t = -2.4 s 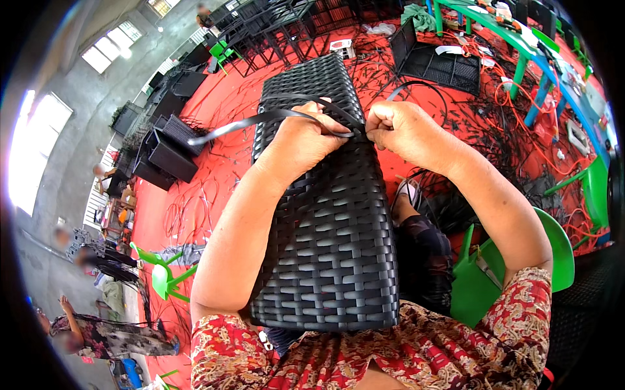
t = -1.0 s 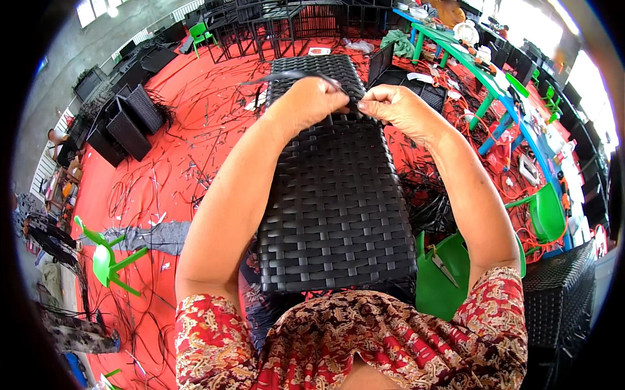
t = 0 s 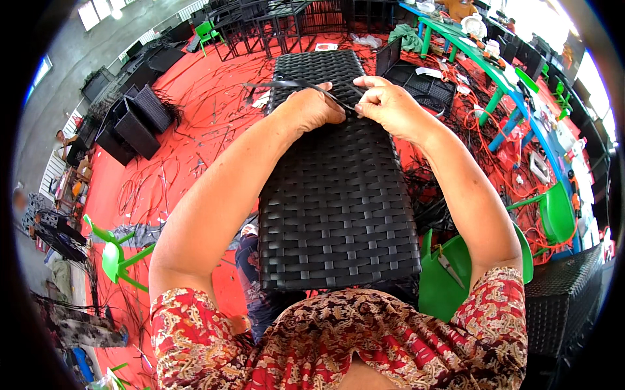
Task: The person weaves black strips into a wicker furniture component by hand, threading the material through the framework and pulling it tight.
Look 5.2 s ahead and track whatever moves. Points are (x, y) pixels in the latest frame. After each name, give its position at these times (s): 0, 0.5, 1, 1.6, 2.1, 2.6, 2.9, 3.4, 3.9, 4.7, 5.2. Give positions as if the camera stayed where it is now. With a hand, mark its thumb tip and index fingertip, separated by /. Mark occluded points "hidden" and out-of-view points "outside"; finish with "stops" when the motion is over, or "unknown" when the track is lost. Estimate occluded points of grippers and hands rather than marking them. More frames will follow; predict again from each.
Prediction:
black wicker furniture piece: (334, 177) (329, 168) (343, 178) (336, 177) (326, 179) (331, 173) (332, 172) (337, 172) (327, 173) (328, 171) (320, 174)
black plastic strip: (298, 84) (297, 98) (276, 87) (321, 75) (291, 75) (286, 80) (286, 80) (286, 80) hidden hidden hidden
black plastic strip: (352, 115) (348, 120) (348, 114) (349, 107) (315, 98) (319, 118) (317, 118) (315, 110) (290, 113) (294, 115) (292, 107)
left hand: (343, 117)/(341, 122) (339, 124)/(335, 124) (356, 111)/(340, 104) (339, 106)/(337, 107) (307, 94)/(309, 99) (306, 124)/(303, 124) (308, 122)/(307, 119) (306, 109)/(308, 108) (277, 115)/(280, 113) (283, 126)/(289, 125) (284, 106)/(288, 100)
right hand: (357, 109)/(362, 115) (355, 114)/(357, 119) (366, 107)/(363, 111) (358, 110)/(356, 110) (318, 103)/(319, 104) (327, 110)/(337, 113) (323, 113)/(332, 118) (325, 110)/(327, 106) (294, 106)/(305, 114) (297, 112)/(311, 120) (300, 106)/(306, 100)

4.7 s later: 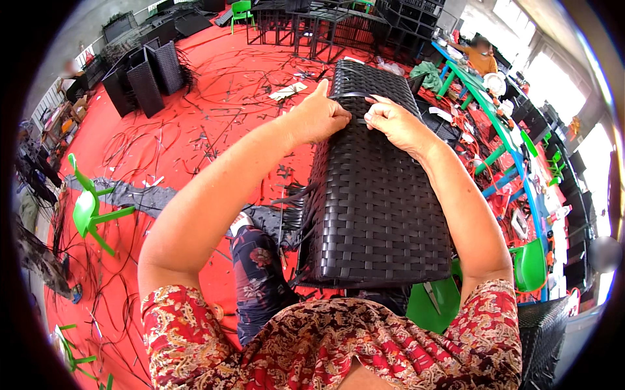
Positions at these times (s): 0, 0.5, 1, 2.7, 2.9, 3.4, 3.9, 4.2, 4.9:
black wicker furniture piece: (373, 180) (367, 181) (345, 190) (352, 190) (352, 191) (351, 196) (350, 197) (354, 198) (342, 202)
black plastic strip: hidden hidden hidden (319, 102) (322, 105) (332, 103) (330, 103) (330, 103) (316, 106)
black plastic strip: (357, 120) (361, 112) (330, 107) (352, 126) (352, 127) (351, 127) (352, 127) (356, 128) (332, 128)
left hand: (345, 126)/(347, 127) (355, 109)/(357, 104) (316, 97)/(320, 98) (344, 135)/(349, 126) (343, 135)/(348, 127) (343, 145)/(346, 130) (344, 142)/(350, 131) (352, 133)/(354, 131) (324, 129)/(332, 119)
right hand: (363, 118)/(371, 130) (371, 114)/(375, 111) (341, 109)/(342, 111) (360, 106)/(370, 112) (352, 110)/(365, 116) (356, 115)/(365, 113) (359, 116)/(366, 112) (357, 116)/(364, 113) (337, 125)/(341, 118)

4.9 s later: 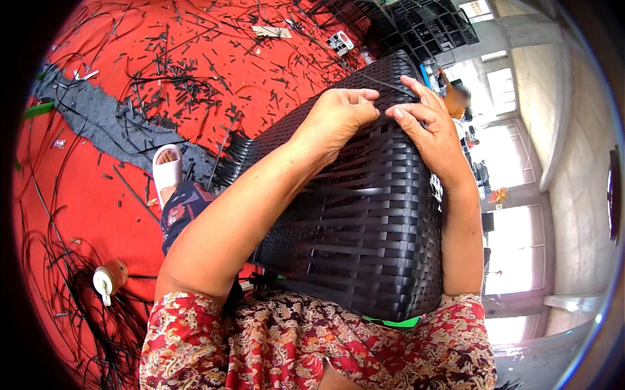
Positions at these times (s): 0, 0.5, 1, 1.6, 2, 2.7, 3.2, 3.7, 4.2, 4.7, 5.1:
black wicker furniture piece: (352, 195) (345, 195) (350, 193) (351, 195) (350, 194) (359, 193) (362, 184) (402, 197) (388, 186) (394, 184) (384, 187)
black plastic strip: (386, 84) (377, 70) (383, 72) (387, 71) (392, 75) (405, 86) (415, 123) (403, 124) (388, 113) (442, 120) (418, 109)
black plastic strip: (382, 114) (380, 129) (381, 135) (383, 142) (383, 144) (388, 154) (310, 154) (248, 173) hidden hidden hidden
left hand: (377, 111)/(377, 103) (372, 132)/(373, 135) (375, 131)/(379, 134) (380, 135)/(380, 137) (377, 138)/(380, 139) (385, 154)/(385, 150) (296, 157)/(294, 157) (264, 161)/(266, 160) (255, 142)/(256, 139) (413, 151)/(420, 142) (409, 148)/(414, 138)
right hand: (396, 118)/(397, 111) (393, 119)/(408, 126) (392, 124)/(407, 128) (392, 131)/(404, 133) (393, 131)/(404, 132) (397, 135)/(404, 136) (487, 157)/(484, 152) (444, 185)/(448, 177) (429, 162)/(429, 162) (442, 149)/(438, 148) (437, 171)/(431, 164)

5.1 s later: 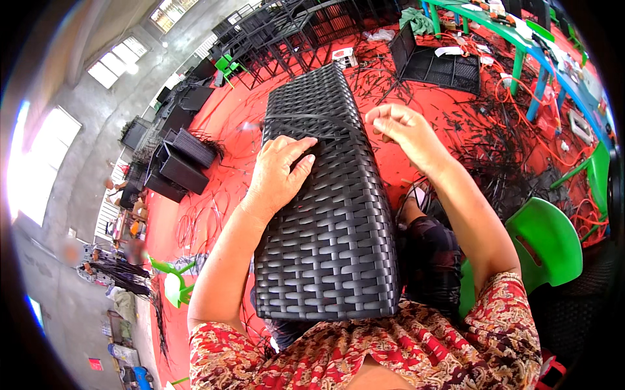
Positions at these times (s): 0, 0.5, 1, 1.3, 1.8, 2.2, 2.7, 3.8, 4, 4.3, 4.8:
black wicker furniture piece: (327, 200) (330, 198) (337, 196) (339, 192) (338, 189) (332, 188) (348, 199) (344, 193) (345, 195) (338, 195) (350, 186)
black plastic strip: (311, 108) (279, 151) (255, 132) (227, 120) (239, 123) (245, 119) (258, 114) (256, 100) (256, 102) (249, 112) (234, 119)
black plastic strip: (308, 117) (308, 117) (308, 117) (308, 117) (308, 117) (308, 117) (304, 113) (316, 95) (277, 138) (281, 135) (280, 148)
left hand: (308, 160)/(310, 144) (306, 164)/(309, 151) (295, 133)/(290, 146) (287, 126)/(290, 130) (288, 121)/(291, 130) (277, 112)/(282, 122) (292, 113)/(299, 123) (287, 99)/(298, 107) (290, 101)/(298, 108) (286, 110)/(295, 111) (316, 142)/(303, 117)
right hand: (375, 119)/(367, 120) (358, 136)/(355, 131) (357, 142)/(351, 135) (353, 146)/(352, 135) (350, 145)/(349, 133) (344, 148)/(339, 137) (344, 123)/(340, 124) (354, 119)/(347, 126) (315, 141)/(312, 141) (376, 113)/(368, 106) (351, 150)/(352, 140)

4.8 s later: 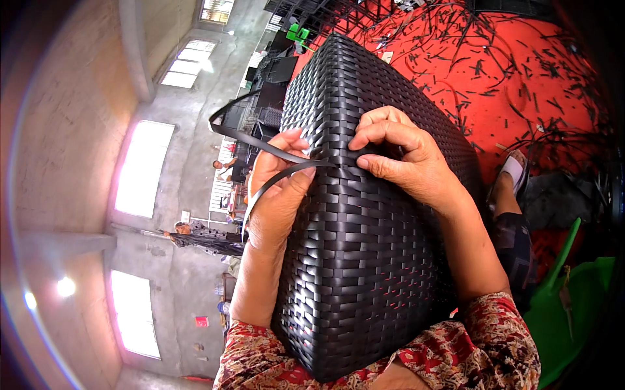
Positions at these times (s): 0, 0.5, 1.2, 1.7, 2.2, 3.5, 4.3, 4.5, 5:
black wicker furniture piece: (361, 214) (349, 218) (344, 224) (353, 222) (336, 215) (307, 220) (311, 221) stops
black plastic strip: (249, 139) (250, 172) (274, 162) (268, 167) (246, 196) (232, 188) (234, 190) (233, 188) (238, 183)
black plastic strip: (273, 180) (273, 200) (273, 183) (260, 185) (237, 217) (243, 226) (243, 208) (242, 208) (248, 204)
left hand: (312, 164)/(297, 132) (307, 185)/(303, 160) (312, 186)/(310, 163) (297, 191)/(299, 168) (258, 207)/(264, 193) (270, 215)/(268, 196) (268, 209)/(274, 195) stops
right hand: (362, 165)/(360, 150) (367, 180)/(361, 169) (370, 178)/(370, 166) (357, 193)/(358, 186) (323, 226)/(291, 210) (301, 208)/(294, 195) (305, 219)/(289, 206) (307, 213)/(294, 203) (298, 197)/(303, 188)

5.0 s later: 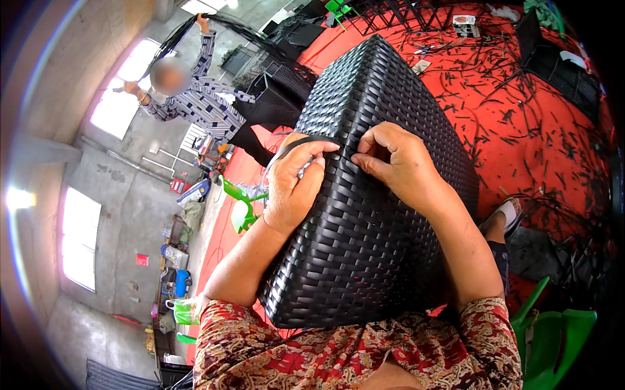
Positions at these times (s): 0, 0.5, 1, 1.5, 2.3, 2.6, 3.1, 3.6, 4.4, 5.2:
black wicker furniture piece: (369, 190) (369, 188) (372, 189) (361, 192) (361, 193) (365, 190) (366, 188) (381, 182) (372, 191) (365, 193)
black plastic strip: (289, 117) (297, 113) (284, 114) (280, 110) (285, 113) (284, 115) (264, 95) (411, 90) (382, 74) (382, 74)
left hand: (318, 159)/(329, 147) (332, 129)/(333, 138) (318, 122)/(325, 134) (295, 108)/(316, 112) (314, 104)/(336, 99) (302, 96)/(328, 91) (276, 87)/(301, 84) (364, 123)/(367, 109) (333, 113)/(335, 107) (337, 183)/(340, 160)
right hand: (359, 160)/(370, 152) (356, 160)/(369, 152) (353, 160)/(365, 149) (364, 157)/(374, 151) (379, 144)/(389, 136) (392, 136)/(400, 131) (379, 106)/(382, 100) (446, 66)/(432, 77) (386, 157)/(385, 142) (362, 218)/(366, 175)

